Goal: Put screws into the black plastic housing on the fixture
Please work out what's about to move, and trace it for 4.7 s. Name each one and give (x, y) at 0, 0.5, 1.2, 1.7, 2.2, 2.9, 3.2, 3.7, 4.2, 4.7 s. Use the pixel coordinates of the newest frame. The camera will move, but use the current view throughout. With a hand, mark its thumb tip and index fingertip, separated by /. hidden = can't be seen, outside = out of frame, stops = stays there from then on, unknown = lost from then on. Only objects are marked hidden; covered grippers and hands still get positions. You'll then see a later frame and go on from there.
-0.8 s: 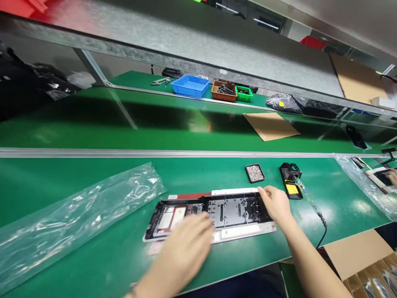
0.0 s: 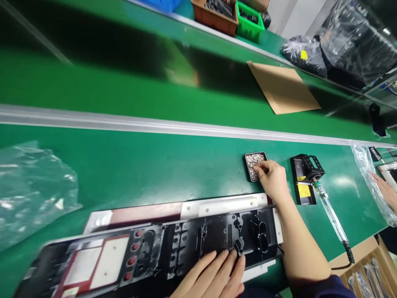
small silver screw: hidden (250, 210) (239, 242) (236, 237) hidden hidden hidden hidden hidden hidden
right hand: (256, 168)/(256, 168) (256, 213)/(249, 211) (245, 231)/(242, 236) (240, 227)/(238, 232) (238, 234)/(240, 228) (242, 227)/(240, 228) (262, 173)/(262, 171) (259, 167)/(258, 169) stops

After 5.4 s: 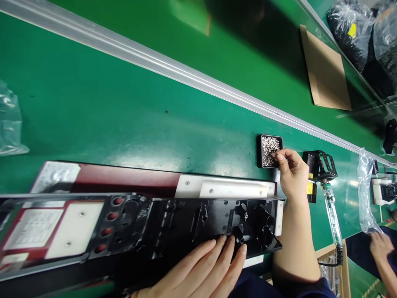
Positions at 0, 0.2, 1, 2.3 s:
long black plastic housing: (149, 236) (148, 236) (145, 246) (147, 244)
small silver screw: (276, 155) (279, 181) hidden hidden
left hand: (224, 290)/(243, 250) (225, 289)/(242, 250) (230, 294)/(244, 253) (237, 279)/(245, 275)
right hand: (280, 155)/(276, 156) (282, 176)/(283, 172) (257, 242)/(244, 250) outside/(289, 283)

